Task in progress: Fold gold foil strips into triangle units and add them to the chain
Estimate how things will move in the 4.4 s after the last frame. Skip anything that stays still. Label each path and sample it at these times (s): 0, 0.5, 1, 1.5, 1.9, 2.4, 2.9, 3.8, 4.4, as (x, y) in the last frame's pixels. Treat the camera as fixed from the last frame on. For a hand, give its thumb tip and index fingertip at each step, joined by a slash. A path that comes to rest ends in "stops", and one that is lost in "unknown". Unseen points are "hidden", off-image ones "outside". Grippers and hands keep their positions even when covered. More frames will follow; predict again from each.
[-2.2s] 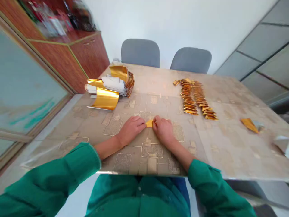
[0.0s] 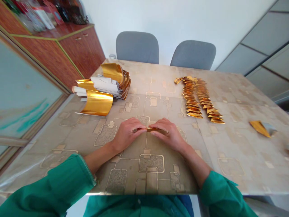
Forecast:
right hand: (151, 132)/(148, 130) (155, 128)/(154, 131) (151, 128)/(148, 127) (149, 131)/(147, 127) (152, 130)/(148, 126) (151, 130)/(147, 130) (149, 131)/(148, 130) (151, 129)/(150, 126) (154, 129)/(153, 123)

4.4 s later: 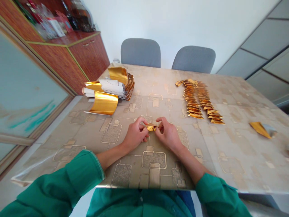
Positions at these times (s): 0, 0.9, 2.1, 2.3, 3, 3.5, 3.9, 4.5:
folded gold foil triangle unit: (151, 128) (151, 127) (151, 127) (153, 124) (218, 127) (220, 124) (220, 122) (220, 121)
left hand: (148, 131)/(147, 126) (147, 128)/(148, 126) (146, 129)/(151, 122) (150, 127)/(151, 119) (148, 126)/(150, 119) (147, 127)/(150, 122) (148, 127)/(150, 123) (147, 127)/(151, 124)
right hand: (157, 128)/(155, 123) (158, 128)/(155, 127) (157, 128)/(155, 125) (160, 124)/(159, 124) (227, 128)/(225, 128) (224, 128)/(224, 124) (218, 125)/(222, 123) (220, 124)/(222, 120)

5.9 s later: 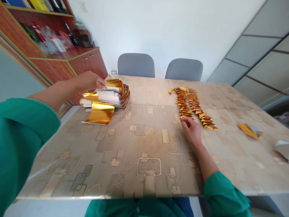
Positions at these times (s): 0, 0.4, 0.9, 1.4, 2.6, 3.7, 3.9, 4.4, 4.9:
gold foil sheet with white back: (113, 84) (114, 85) (158, 140) (147, 145) (152, 140) stops
left hand: (112, 84)/(102, 86) (106, 85)/(103, 83) (143, 132)/(147, 133) (145, 138)/(150, 139) (147, 146)/(151, 132) (155, 170)/(157, 144) (155, 171)/(157, 145) (155, 169)/(157, 146) (154, 168)/(157, 145)
right hand: (183, 121)/(180, 121) (183, 122)/(181, 121) (175, 125)/(172, 120) (166, 133)/(162, 130) (156, 136)/(155, 135) (156, 134)/(159, 137) (156, 134)/(159, 137) (159, 131)/(159, 131) (159, 153)/(156, 145)

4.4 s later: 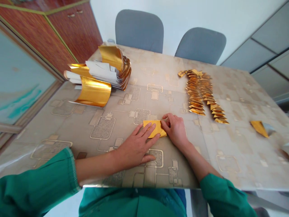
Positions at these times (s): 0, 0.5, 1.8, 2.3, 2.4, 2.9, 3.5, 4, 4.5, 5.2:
left hand: (155, 159)/(159, 136) (155, 157)/(159, 134) (151, 140)/(151, 137) (150, 139)/(153, 138) (151, 139)/(152, 137) (150, 133)/(150, 130) (148, 125)/(150, 120) (157, 150)/(156, 128) stops
right hand: (163, 120)/(163, 120) (162, 145)/(159, 136) (165, 143)/(161, 140) (166, 142)/(163, 141) (165, 142)/(162, 138) (160, 133)/(158, 133) (158, 123)/(160, 125) (158, 122)/(160, 124) (159, 121)/(161, 124) (159, 135)/(156, 130)

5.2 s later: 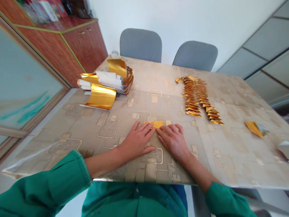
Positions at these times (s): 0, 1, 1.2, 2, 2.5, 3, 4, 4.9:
left hand: (156, 148)/(155, 130) (146, 142)/(149, 130) (145, 142)/(148, 130) (146, 136)/(145, 132) (148, 128)/(150, 123) (148, 128)/(148, 129) (149, 129)/(146, 129) (148, 128)/(146, 126)
right hand: (159, 135)/(156, 130) (158, 125)/(161, 129) (162, 125)/(164, 128) (162, 126)/(163, 123) (161, 126)/(159, 124) (162, 128)/(162, 132) (159, 127)/(162, 131) (160, 127)/(163, 131)

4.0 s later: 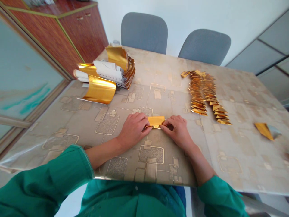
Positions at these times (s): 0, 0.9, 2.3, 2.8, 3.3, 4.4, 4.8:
left hand: (150, 127)/(147, 127) (149, 125)/(147, 123) (145, 137)/(146, 132) (149, 135)/(152, 130) (148, 130)/(148, 130) (150, 125)/(145, 125) (148, 129)/(149, 128)
right hand: (161, 125)/(164, 129) (162, 125)/(165, 128) (164, 125)/(161, 124) (161, 125)/(161, 123) (171, 124)/(168, 122) (165, 125)/(160, 126) (161, 131)/(157, 130)

